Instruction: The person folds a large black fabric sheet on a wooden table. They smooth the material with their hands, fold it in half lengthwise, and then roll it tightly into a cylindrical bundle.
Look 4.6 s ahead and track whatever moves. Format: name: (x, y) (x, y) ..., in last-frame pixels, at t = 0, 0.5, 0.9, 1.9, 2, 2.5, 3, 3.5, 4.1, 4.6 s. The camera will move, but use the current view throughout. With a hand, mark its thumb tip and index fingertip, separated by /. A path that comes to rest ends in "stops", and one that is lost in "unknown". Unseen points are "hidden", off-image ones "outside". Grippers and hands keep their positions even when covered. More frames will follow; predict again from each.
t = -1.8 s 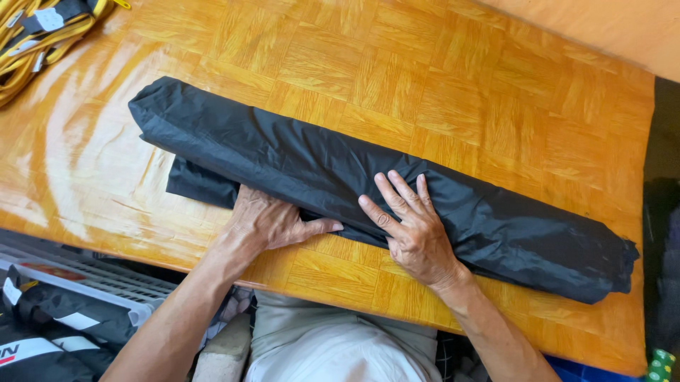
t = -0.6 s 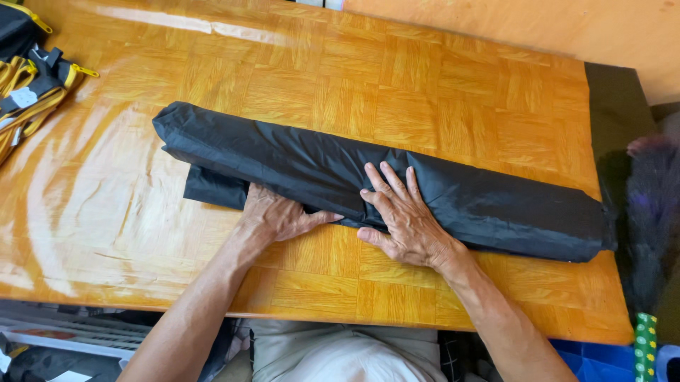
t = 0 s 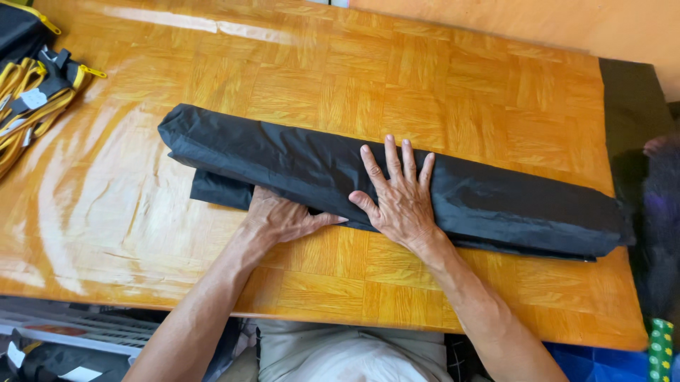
black folded fabric sheet: (380, 187) (391, 187) (391, 187) (389, 188) (387, 190) (399, 191) (391, 190) (387, 190) (384, 187) (394, 187)
left hand: (345, 216)/(335, 175) (229, 184)/(207, 139) (279, 141)/(245, 96) (354, 198)/(344, 148) (351, 199)/(341, 150) (353, 200)/(344, 149) (356, 226)/(365, 183) (337, 208)/(360, 180) (435, 143)/(414, 144) (437, 174)/(433, 158)
right hand: (350, 195)/(362, 149) (349, 201)/(359, 152) (347, 204)/(360, 151) (347, 208)/(374, 145) (347, 211)/(376, 146) (445, 209)/(479, 161) (458, 209)/(489, 165) (374, 290)/(373, 242) (363, 243)/(380, 214) (356, 227)/(372, 200)

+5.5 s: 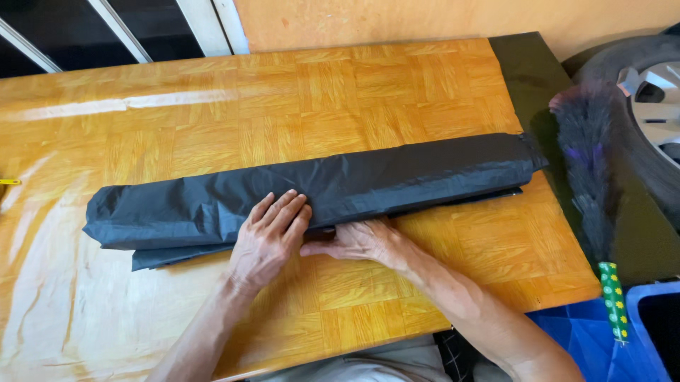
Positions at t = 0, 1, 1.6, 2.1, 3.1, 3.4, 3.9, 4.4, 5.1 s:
black folded fabric sheet: (327, 197) (328, 192) (319, 191) (323, 192) (320, 193) (314, 191) (315, 186) (318, 198) (316, 189)
left hand: (303, 228)/(310, 208) (306, 238)/(293, 230) (305, 233)/(294, 236) (305, 235)/(294, 232) (305, 237)/(294, 233) (305, 237)/(294, 233) (294, 230)/(292, 227) (300, 237)/(298, 233) (293, 230)/(293, 229)
right hand: (288, 257)/(307, 211) (290, 254)/(312, 192) (438, 197)/(467, 153) (361, 225)/(397, 191) (315, 269)/(332, 213) (290, 262)/(307, 201) (333, 226)/(335, 208) (333, 236)/(328, 215) (289, 252)/(311, 192)

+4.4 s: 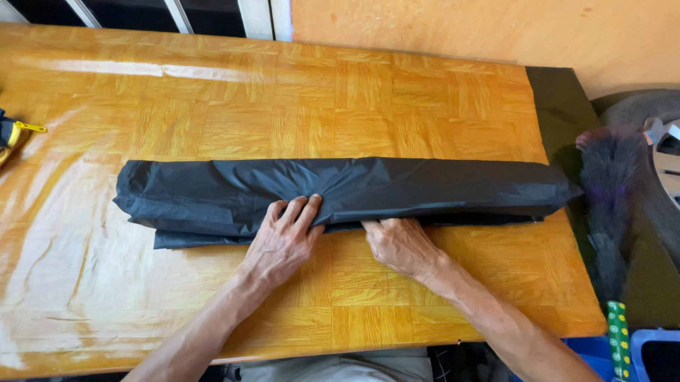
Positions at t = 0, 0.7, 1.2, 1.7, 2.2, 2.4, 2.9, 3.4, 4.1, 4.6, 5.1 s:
black folded fabric sheet: (343, 194) (345, 186) (337, 184) (333, 185) (336, 183) (335, 183) (335, 188) (341, 189) (344, 187) (335, 187) (337, 185)
left hand: (320, 231)/(318, 226) (313, 222)/(314, 222) (314, 223)/(312, 224) (313, 223)/(312, 223) (314, 220)/(313, 221) (313, 220)/(312, 221) (309, 220)/(308, 224) (347, 255)/(320, 210) (295, 218)/(267, 169) (262, 211)/(243, 169) (219, 197)/(197, 161)
right hand: (352, 235)/(350, 213) (315, 244)/(338, 187) (424, 204)/(449, 223) (370, 219)/(355, 189) (361, 222)/(356, 215) (358, 218)/(354, 210) (337, 215)/(341, 215) (347, 211)/(340, 205) (339, 218)/(331, 209) (322, 192)/(337, 175) (302, 195)/(303, 150)

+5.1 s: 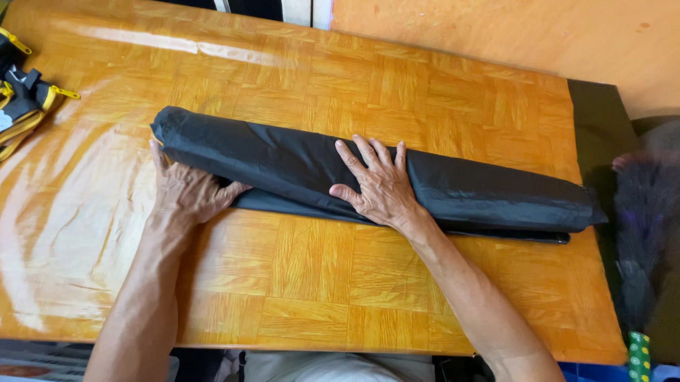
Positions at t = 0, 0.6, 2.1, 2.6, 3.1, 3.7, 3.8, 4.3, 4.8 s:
black folded fabric sheet: (367, 183) (366, 195) (373, 184) (362, 195) (358, 197) (356, 194) (357, 196) (359, 198) (361, 201)
left hand: (247, 181)/(228, 142) (217, 183)/(204, 152) (363, 218)/(355, 216) (353, 235)/(350, 235) (350, 235)/(349, 238) (351, 232)/(350, 235) (352, 232)/(352, 233) (349, 240)/(353, 235) (341, 228)/(338, 203)
right hand: (331, 189)/(337, 143) (324, 205)/(336, 154) (345, 167)/(338, 139) (359, 228)/(351, 190) (378, 235)/(362, 201) (375, 223)/(362, 191) (377, 212)/(364, 196) stops

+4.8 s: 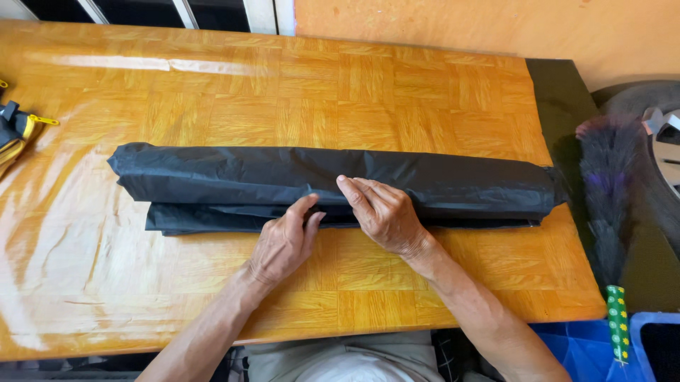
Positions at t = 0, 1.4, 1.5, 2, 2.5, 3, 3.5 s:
black folded fabric sheet: (335, 189) (334, 176) (333, 175) (335, 174) (330, 177) (319, 180) (303, 186)
left hand: (320, 217)/(315, 194) (311, 233)/(318, 192) (311, 232)/(316, 187) (309, 221)/(313, 180) (310, 216)/(310, 182) (291, 219)/(304, 188) (278, 231)/(291, 203)
right hand: (354, 193)/(337, 178) (306, 213)/(327, 179) (306, 214)/(327, 171) (341, 219)/(335, 176) (342, 210)/(348, 211) (366, 207)/(369, 192) (464, 233)/(474, 207)

